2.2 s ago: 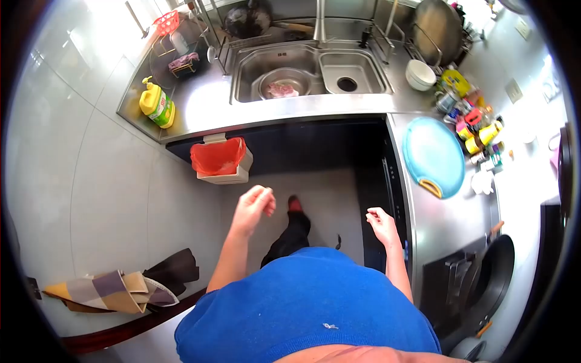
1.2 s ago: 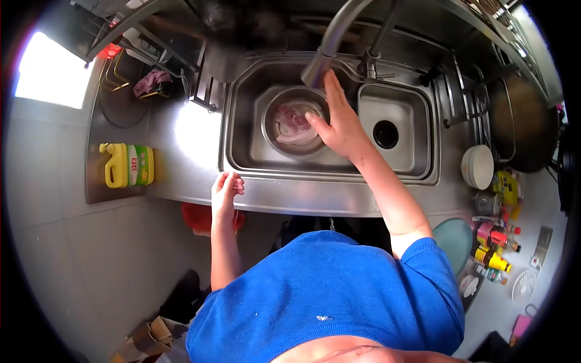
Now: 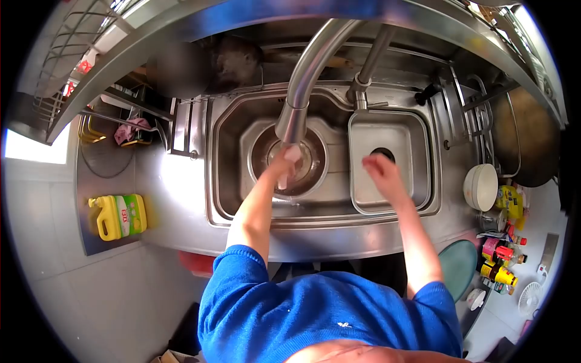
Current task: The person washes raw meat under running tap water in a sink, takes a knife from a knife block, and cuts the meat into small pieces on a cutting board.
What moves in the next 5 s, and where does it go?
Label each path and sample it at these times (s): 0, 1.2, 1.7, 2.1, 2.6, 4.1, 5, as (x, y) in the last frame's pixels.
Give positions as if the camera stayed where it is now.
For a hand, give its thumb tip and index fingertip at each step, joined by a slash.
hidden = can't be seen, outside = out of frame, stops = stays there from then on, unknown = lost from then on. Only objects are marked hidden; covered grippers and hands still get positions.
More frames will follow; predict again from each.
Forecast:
slab of raw pork: (290, 163) (276, 158) (282, 144) (269, 133) (272, 142) (258, 161) (221, 178)
stainless steel bowl: (289, 161) (289, 161) (289, 161) (289, 161) (289, 161) (289, 161) (273, 152)
left hand: (293, 166)/(291, 147) (280, 168)/(254, 145) (257, 135)/(277, 130) (283, 151)/(286, 145) (289, 148)/(278, 130) (249, 160)/(246, 140) (206, 185)/(205, 167)
right hand: (367, 166)/(365, 158) (273, 138)/(276, 135) (267, 149)/(269, 140) (267, 126)/(274, 113) (263, 151)/(268, 140) (373, 92)/(381, 89) (301, 164)/(303, 156)

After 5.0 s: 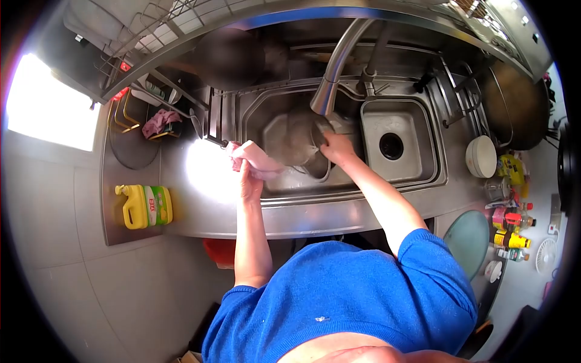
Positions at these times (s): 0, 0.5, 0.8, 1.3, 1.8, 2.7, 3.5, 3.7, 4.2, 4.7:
slab of raw pork: (255, 159) (253, 164) (260, 162) (373, 169) (478, 260) (459, 254) stops
stainless steel bowl: (298, 138) (337, 159) (412, 158) (402, 146) stops
black kitchen knife: hidden hidden hidden hidden hidden hidden hidden hidden (489, 274) (460, 299)
left hand: (245, 161)/(242, 148) (236, 168)/(241, 151) (246, 158)/(257, 151) (373, 173)/(373, 153) (489, 257)/(488, 248) (446, 155)/(438, 142) (455, 161)/(455, 161) (482, 182)/(480, 186) (487, 258)/(481, 264) (471, 245)/(479, 230)
right hand: (325, 144)/(326, 137) (353, 162)/(354, 159) (446, 166)/(449, 159) (431, 192)/(428, 193) (473, 279)/(473, 275) unknown

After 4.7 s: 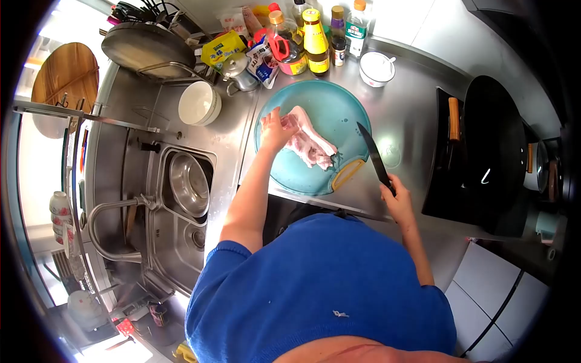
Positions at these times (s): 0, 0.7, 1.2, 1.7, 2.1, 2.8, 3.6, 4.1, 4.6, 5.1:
slab of raw pork: (308, 139) (306, 137) (297, 129) (298, 140) (298, 141) (300, 141) stops
black kitchen knife: (375, 157) (345, 158) (333, 157) (305, 130) (302, 126) (302, 130) (302, 127) stops
left hand: (295, 128)/(280, 112) (300, 131)/(291, 120) (298, 172)/(303, 170) (287, 128)/(276, 112) (285, 128)/(278, 114) (287, 129)/(280, 114) (287, 127)/(281, 114) (293, 124)/(283, 113) (294, 124)/(284, 113) (297, 123)/(288, 114)
right hand: (382, 186)/(384, 174) (353, 185)/(356, 175) (345, 185)/(346, 175) (322, 154)/(325, 148) (321, 147)/(324, 144) (321, 152)/(320, 145) (325, 148)/(324, 142) stops

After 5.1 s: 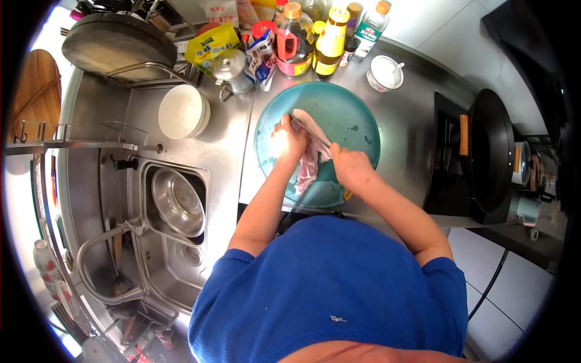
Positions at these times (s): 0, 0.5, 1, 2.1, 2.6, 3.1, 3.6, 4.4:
slab of raw pork: (310, 152) (308, 162) (308, 162) (306, 158) (300, 155) (300, 154) (315, 168) (315, 168)
black kitchen knife: (314, 135) (294, 114) (292, 113) (340, 155) (319, 134) (314, 130) (375, 176) (376, 175)
left hand: (304, 132)/(292, 121) (304, 128)/(295, 121) (305, 132)/(294, 123) (322, 150)/(318, 142) (320, 151)/(322, 147) (322, 156)/(324, 153) (321, 137)/(330, 132) (304, 143)/(305, 118)
right hand: (341, 162)/(339, 155) (316, 137)/(314, 125) (313, 138)/(311, 120) (357, 179)/(363, 176) (342, 159)/(341, 152) (337, 155)/(337, 147) (387, 198)/(390, 197) (384, 198)/(387, 198)

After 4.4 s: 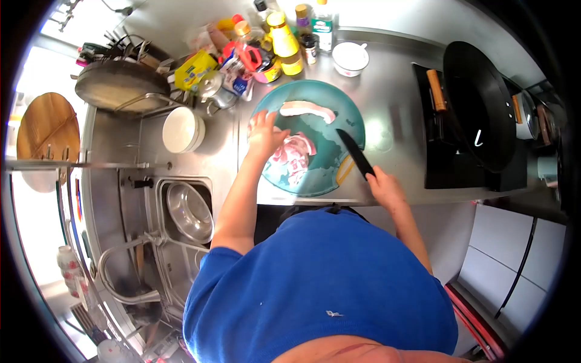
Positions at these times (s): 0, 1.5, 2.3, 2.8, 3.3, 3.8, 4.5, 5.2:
slab of raw pork: (291, 156) (296, 145) (294, 145) (292, 140) (303, 139) (303, 139) (308, 126) (304, 127)
black kitchen knife: (356, 153) (317, 152) (299, 156) (273, 153) (278, 156) (319, 160) (315, 125) (333, 153)
small chunk of raw pork: hidden hidden hidden hidden (266, 173) (264, 130) (297, 160) (302, 163)
left hand: (284, 137)/(279, 115) (290, 165)/(279, 148) (285, 172)/(285, 163) (285, 169)/(285, 162) (267, 175)/(264, 169) (263, 139)/(260, 128) (294, 173)/(294, 154) (302, 177)/(293, 158)
right hand: (369, 175)/(374, 175) (339, 173)/(343, 170) (328, 165)/(325, 160) (304, 160)/(300, 154) (312, 164)/(309, 159) (344, 173)/(348, 169) (338, 141)/(343, 137) (355, 173)/(358, 171)

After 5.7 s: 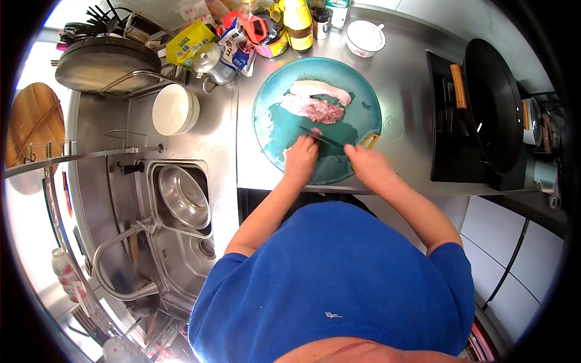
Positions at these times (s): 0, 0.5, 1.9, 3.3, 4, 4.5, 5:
black kitchen knife: (323, 138) (325, 145) (316, 151) (292, 143) (340, 130) (318, 140) (311, 129)
small chunk of raw pork: (309, 142) (309, 139) (304, 147) (302, 151) (304, 158) stops
left hand: (315, 148)/(318, 140) (313, 150)/(315, 139) (305, 156)/(304, 147) (302, 158)/(302, 151) (312, 131)/(312, 125) (301, 138)/(298, 137) (299, 137)/(296, 132)
right hand: (356, 159)/(353, 154) (361, 162)/(356, 156) (349, 168)/(345, 160) (329, 159)/(323, 153) (357, 155)/(362, 153) (341, 159)/(346, 156) (335, 148)/(340, 143)

